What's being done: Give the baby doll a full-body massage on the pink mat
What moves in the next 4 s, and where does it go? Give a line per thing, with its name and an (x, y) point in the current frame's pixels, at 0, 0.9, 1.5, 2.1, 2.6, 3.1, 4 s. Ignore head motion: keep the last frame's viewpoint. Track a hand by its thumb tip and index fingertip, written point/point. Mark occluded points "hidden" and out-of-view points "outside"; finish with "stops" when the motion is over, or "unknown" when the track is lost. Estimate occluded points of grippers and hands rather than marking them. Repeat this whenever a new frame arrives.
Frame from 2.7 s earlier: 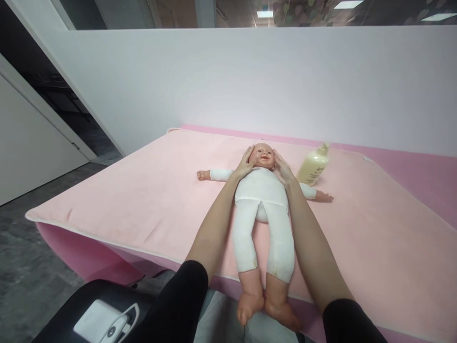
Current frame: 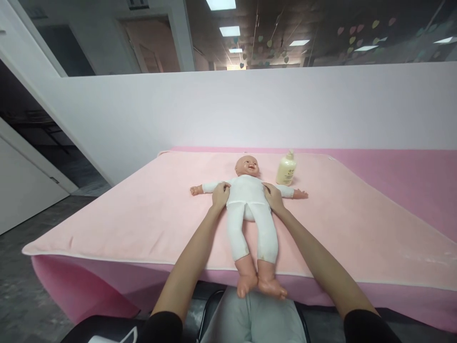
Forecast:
left hand: (226, 188)/(230, 187) (227, 187)/(231, 187) (227, 187)/(231, 183) (227, 187)/(230, 183) (227, 187)/(231, 183) (227, 187)/(230, 183) (236, 175)/(241, 173)
right hand: (265, 188)/(260, 184) (265, 188)/(260, 184) (265, 188)/(261, 184) (265, 188)/(261, 184) (265, 188)/(261, 185) (265, 188)/(260, 184) (291, 151)/(289, 150)

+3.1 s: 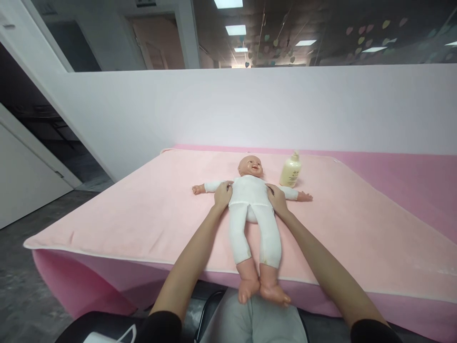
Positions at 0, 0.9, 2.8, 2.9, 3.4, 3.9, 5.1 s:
left hand: (229, 187)/(233, 183) (239, 175)/(244, 173) (290, 156)/(297, 155) (286, 161)/(293, 162) (253, 200)/(260, 195) (247, 191)/(244, 180) (255, 204)/(264, 202)
right hand: (268, 189)/(263, 185) (296, 152)/(294, 151) (294, 149)/(292, 152) (294, 149)/(292, 152) (292, 151)/(293, 153) (239, 205)/(236, 207) (263, 190)/(260, 183)

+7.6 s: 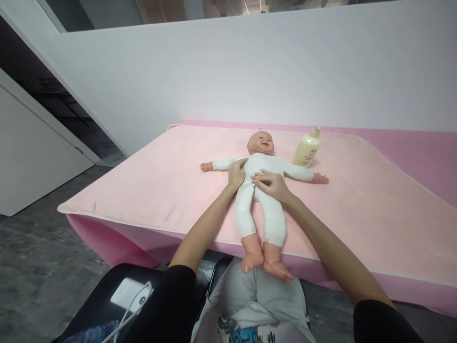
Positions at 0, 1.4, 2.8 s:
left hand: (240, 168)/(249, 159) (245, 165)/(251, 158) (254, 166)/(253, 158)
right hand: (255, 180)/(250, 183) (256, 179)/(250, 181) (266, 179)/(259, 180)

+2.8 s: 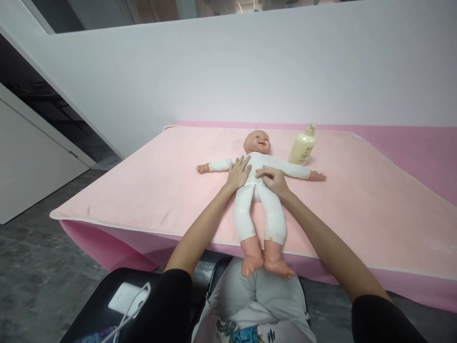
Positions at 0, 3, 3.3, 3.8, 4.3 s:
left hand: (251, 165)/(250, 157) (240, 167)/(246, 153) (241, 167)/(248, 153) unknown
right hand: (263, 178)/(256, 179) (279, 169)/(275, 155) (278, 168)/(270, 158) (289, 163)/(308, 160) (290, 167)/(302, 148)

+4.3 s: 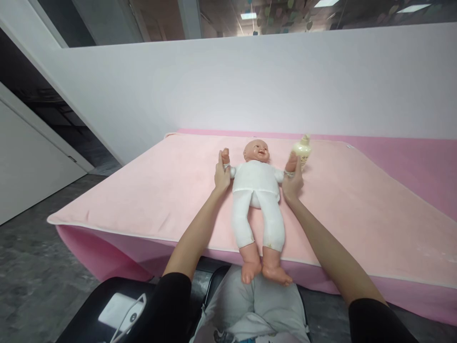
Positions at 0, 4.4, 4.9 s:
left hand: (229, 166)/(220, 152) (238, 173)/(243, 160) (238, 172)/(241, 158)
right hand: (287, 175)/(298, 157) (275, 179)/(268, 166) (285, 174)/(288, 160)

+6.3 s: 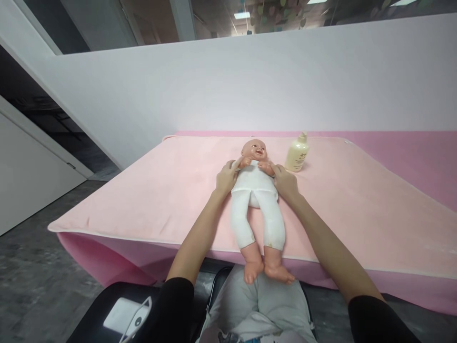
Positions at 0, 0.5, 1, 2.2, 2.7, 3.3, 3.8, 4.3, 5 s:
left hand: (237, 172)/(241, 158) (227, 166)/(216, 153) (238, 172)/(243, 160) (221, 166)/(212, 156) (239, 173)/(244, 162) (206, 169)/(201, 166) (250, 229)/(253, 214) (230, 234)/(233, 210) (247, 193)/(250, 180)
right hand: (276, 176)/(271, 163) (288, 170)/(293, 160) (275, 176)/(271, 165) (292, 169)/(299, 160) (274, 176)/(270, 165) (294, 169)/(296, 167) (294, 169)/(296, 166) unknown

